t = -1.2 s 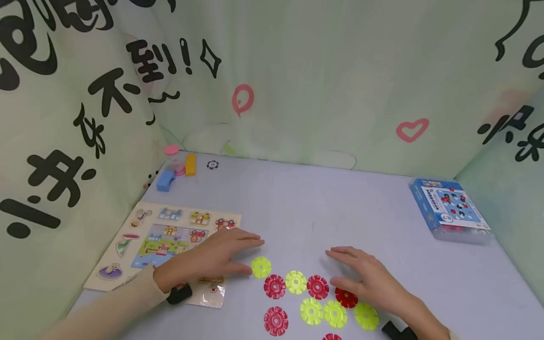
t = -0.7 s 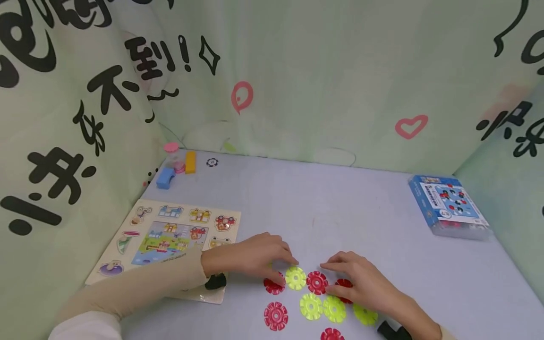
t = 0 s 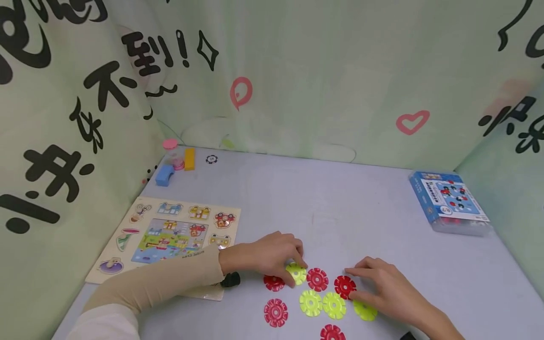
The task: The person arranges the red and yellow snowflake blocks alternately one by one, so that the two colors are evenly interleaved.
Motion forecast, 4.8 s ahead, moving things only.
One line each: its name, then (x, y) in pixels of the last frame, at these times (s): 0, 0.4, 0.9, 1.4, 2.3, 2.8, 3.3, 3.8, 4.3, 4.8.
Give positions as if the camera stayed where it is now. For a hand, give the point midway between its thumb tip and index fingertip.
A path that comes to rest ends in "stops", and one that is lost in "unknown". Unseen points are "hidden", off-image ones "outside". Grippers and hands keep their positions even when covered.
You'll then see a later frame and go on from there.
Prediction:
red snowflake block: (317, 279) (317, 279) (317, 272) (318, 271) (319, 268) (252, 202) (242, 197) stops
yellow snowflake block: (334, 305) (334, 305) (334, 305) (334, 304) (336, 305) (335, 306) (335, 306) (336, 290) (285, 210) (261, 199)
left hand: (308, 276) (315, 276) (325, 271) (326, 273) (328, 269) (266, 204) (252, 197) stops
right hand: (349, 283) (348, 285) (338, 294) (331, 305) (332, 308) (331, 310) (328, 310) (332, 290) (288, 212) (266, 200)

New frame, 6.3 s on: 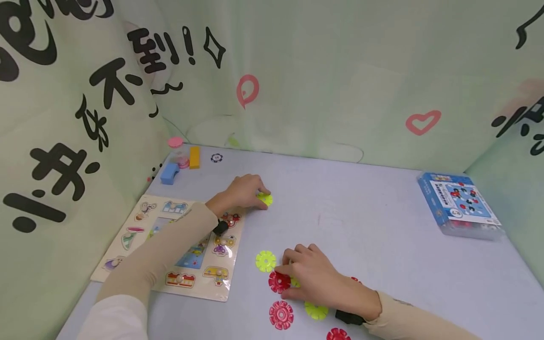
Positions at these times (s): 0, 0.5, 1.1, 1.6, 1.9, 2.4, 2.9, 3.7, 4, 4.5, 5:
red snowflake block: (279, 280) (278, 284) (278, 284) (280, 284) (285, 224) (281, 199) stops
yellow snowflake block: (295, 281) (295, 281) (295, 281) (295, 281) (295, 281) (295, 281) (295, 281) (298, 278) (294, 281) (301, 214) (298, 204)
left hand: (276, 200) (276, 200) (277, 200) (277, 200) (277, 200) (276, 201) (289, 200) stops
right hand: (286, 283) (283, 284) (281, 284) (282, 283) (288, 226) (285, 201) (297, 261) (301, 279) (300, 280) (307, 215) (306, 203)

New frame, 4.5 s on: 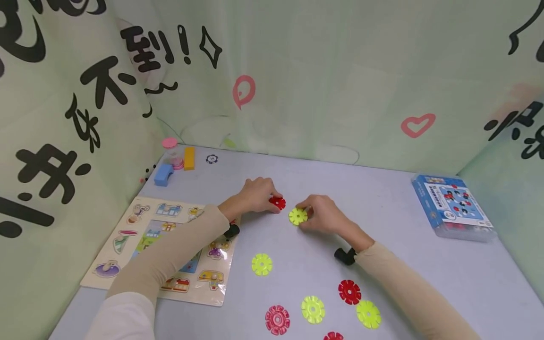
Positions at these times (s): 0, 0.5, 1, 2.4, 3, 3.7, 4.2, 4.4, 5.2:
yellow snowflake block: (298, 216) (295, 206) (296, 206) (296, 206) (296, 206) (296, 206) hidden hidden hidden
red snowflake block: (349, 292) (349, 292) (349, 292) (341, 265) (315, 207) stops
yellow snowflake block: (313, 309) (313, 309) (313, 309) (313, 309) (313, 309) (313, 309) (317, 313) (318, 316) (339, 214)
left hand: (288, 203) (289, 204) (302, 206) (303, 206) (302, 206) (309, 206) (320, 208) stops
right hand: (303, 217) (302, 205) (344, 271) (340, 263) (317, 207) (318, 248) (317, 315) (316, 317) (341, 215)

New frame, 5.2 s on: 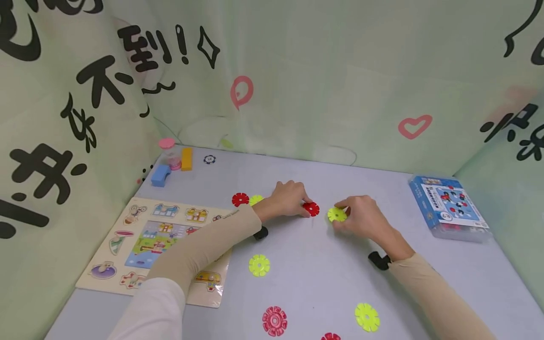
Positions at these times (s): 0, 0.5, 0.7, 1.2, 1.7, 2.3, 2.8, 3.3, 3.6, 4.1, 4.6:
red snowflake block: (275, 321) (275, 321) (275, 321) (275, 321) (273, 324) (280, 326) (286, 323) (294, 312) (342, 232) (345, 214) (346, 216)
left hand: (317, 208) (317, 208) (317, 208) (331, 209) (333, 212) (333, 212) (333, 212) (333, 212) (333, 212) (333, 212) (343, 212)
right hand: (339, 216) (332, 211) (331, 213) (294, 294) (274, 326) (282, 329) (290, 329) (300, 311) (344, 235) (350, 215) (359, 265)

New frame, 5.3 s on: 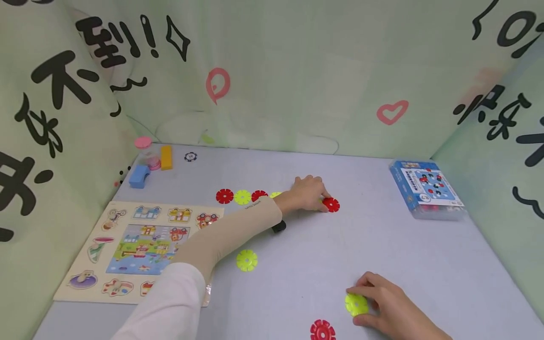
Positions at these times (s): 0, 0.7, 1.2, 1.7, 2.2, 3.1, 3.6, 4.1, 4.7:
yellow snowflake block: (356, 303) (359, 225) (349, 205) stops
red snowflake block: (322, 331) (322, 331) (322, 331) (322, 331) (323, 337) outside outside (377, 212) (367, 208)
left hand: (335, 204) (335, 204) (335, 204) (338, 203) (351, 204) stops
right hand: (352, 305) (358, 227) (350, 204) (339, 247) (319, 336) outside (331, 338) (377, 214) (360, 217)

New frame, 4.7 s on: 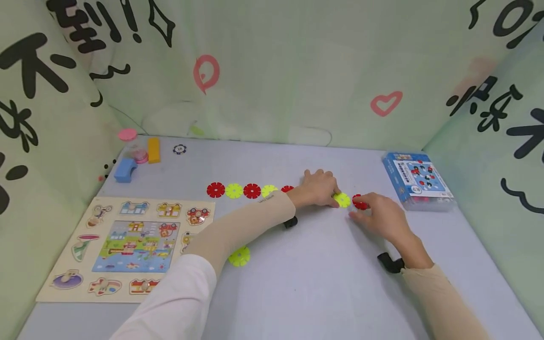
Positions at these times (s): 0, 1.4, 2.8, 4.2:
yellow snowflake block: (240, 256) (255, 273) (253, 288) (379, 202)
right hand: (353, 210) (263, 273) (261, 287) (382, 205)

